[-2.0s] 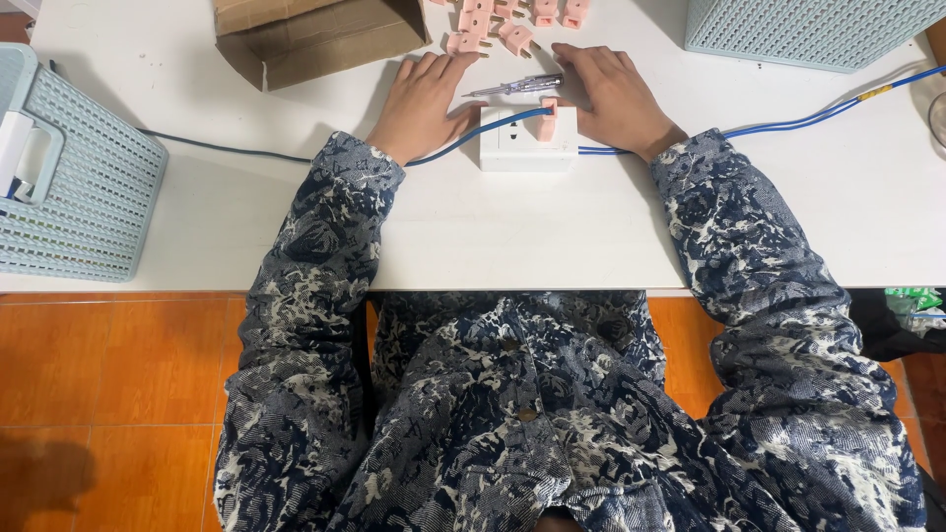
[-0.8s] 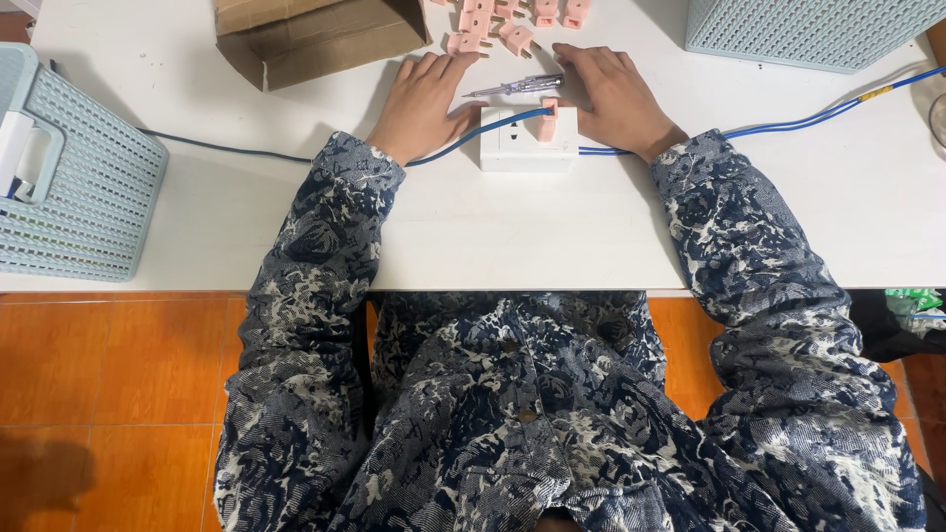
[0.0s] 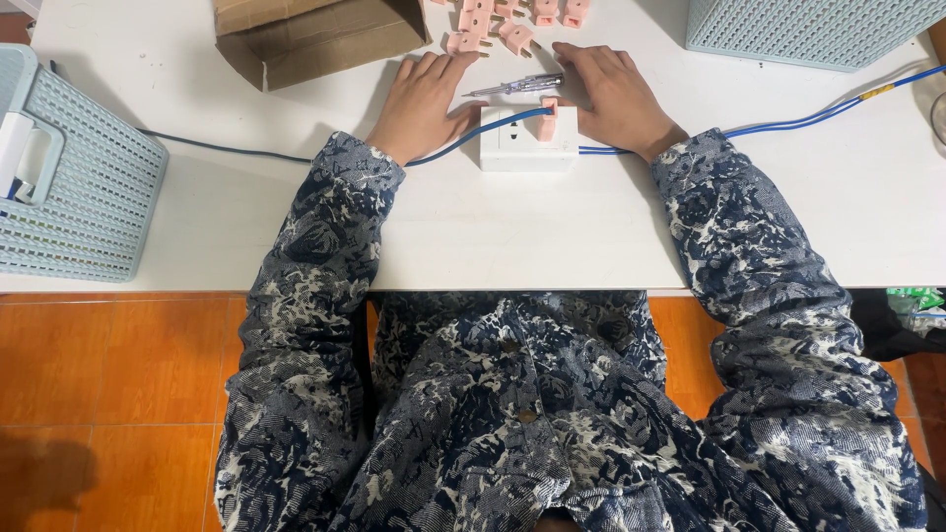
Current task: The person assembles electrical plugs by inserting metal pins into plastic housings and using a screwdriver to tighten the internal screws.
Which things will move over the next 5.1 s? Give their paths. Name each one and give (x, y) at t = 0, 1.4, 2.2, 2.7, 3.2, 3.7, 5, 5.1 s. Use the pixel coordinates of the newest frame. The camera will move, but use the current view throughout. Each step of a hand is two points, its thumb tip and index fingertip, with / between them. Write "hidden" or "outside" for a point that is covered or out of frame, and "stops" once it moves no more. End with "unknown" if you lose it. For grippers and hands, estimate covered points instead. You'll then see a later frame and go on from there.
left hand: (476, 107)/(476, 58) (476, 107)/(477, 58) (476, 106)/(476, 58) (476, 106)/(475, 58) (476, 107)/(476, 58) (476, 107)/(476, 58) (484, 77)/(489, 44) (492, 93)/(502, 77)
right hand: (555, 103)/(556, 48) (551, 105)/(556, 47) (581, 105)/(555, 48) (580, 105)/(556, 48) (567, 102)/(555, 47) (556, 103)/(555, 50) (566, 84)/(562, 44) (582, 68)/(558, 49)

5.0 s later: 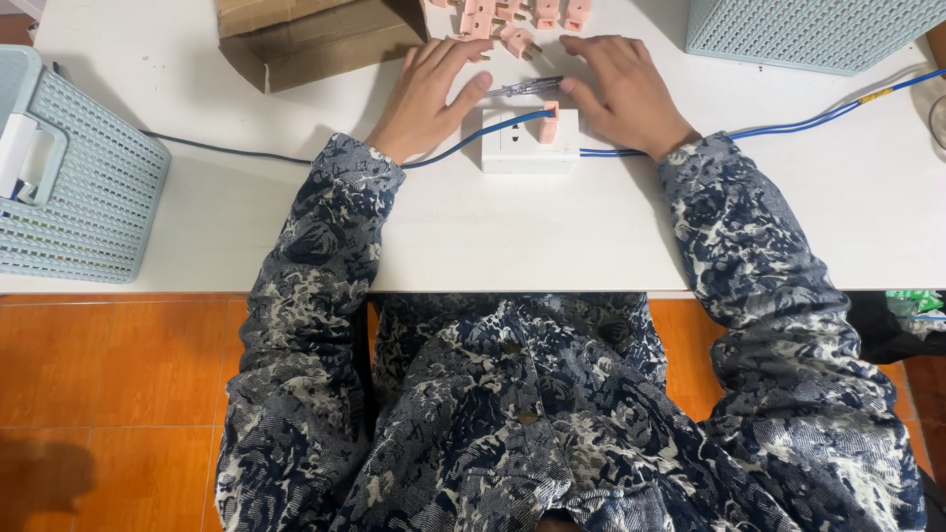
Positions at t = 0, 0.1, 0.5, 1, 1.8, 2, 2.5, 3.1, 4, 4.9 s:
pink plug with blue cord: (548, 124) (548, 124) (551, 113) (554, 104) (511, 43) (484, 10) (488, 40) (488, 34) (540, 62) (518, 85)
white socket box: (529, 142) (529, 142) (527, 138) (530, 139) (532, 140) (577, 58) (591, 46) (624, 42) stops
clear-handled screwdriver: (520, 89) (520, 89) (520, 89) (520, 89) (520, 89) (520, 89) (520, 89) (518, 94) (588, 48) (550, 100)
left hand: (486, 78)/(491, 44) (494, 93)/(503, 78) (512, 154)/(520, 108) (513, 158)/(518, 107) (471, 48)/(454, 39) (439, 29)/(430, 27) (442, 39)/(436, 44) (439, 35)/(444, 46) (490, 84)/(493, 85) (500, 101)/(501, 75)
right hand: (567, 84)/(563, 45) (583, 69)/(559, 49) (536, 129)/(538, 109) (540, 113)/(539, 120) (539, 172)/(525, 96) (581, 96)/(590, 22) (593, 75)/(615, 4) (522, 101)/(528, 93) (549, 74)/(558, 83) (519, 101)/(550, 98)

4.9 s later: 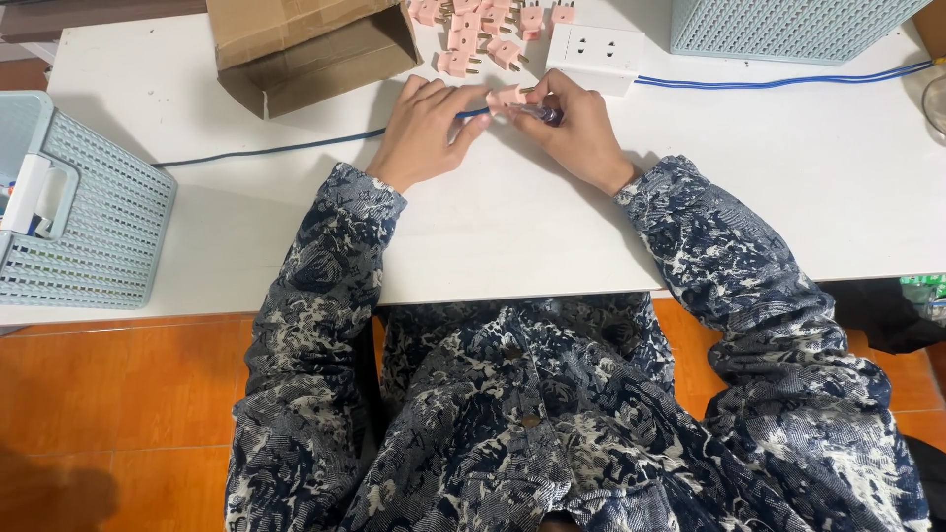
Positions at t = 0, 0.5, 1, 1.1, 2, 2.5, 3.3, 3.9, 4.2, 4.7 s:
pink plug with blue cord: (507, 99) (498, 97) (507, 133) (509, 134) (513, 140) (513, 144) (515, 153) (517, 159) stops
clear-handled screwdriver: (537, 112) (527, 62) (585, 51) (582, 51) (544, 85) (528, 107) (524, 112) (526, 115) (529, 111) (527, 123)
left hand: (489, 116)/(489, 92) (493, 109)/(496, 66) (498, 134)/(506, 130) (501, 139)/(504, 132) (518, 154)/(513, 139) (517, 159)/(513, 139) (524, 166)/(514, 160) (525, 173)/(520, 161) (523, 175)/(507, 164) (524, 180)/(515, 166)
right hand: (507, 115)/(537, 110) (551, 73)/(526, 55) (560, 54)/(564, 48) (561, 55)/(561, 34) (541, 86)/(544, 62) (528, 112)/(526, 85) (521, 115)/(520, 87) (519, 116)/(515, 84) (523, 102)/(524, 74) (518, 126)/(514, 99)

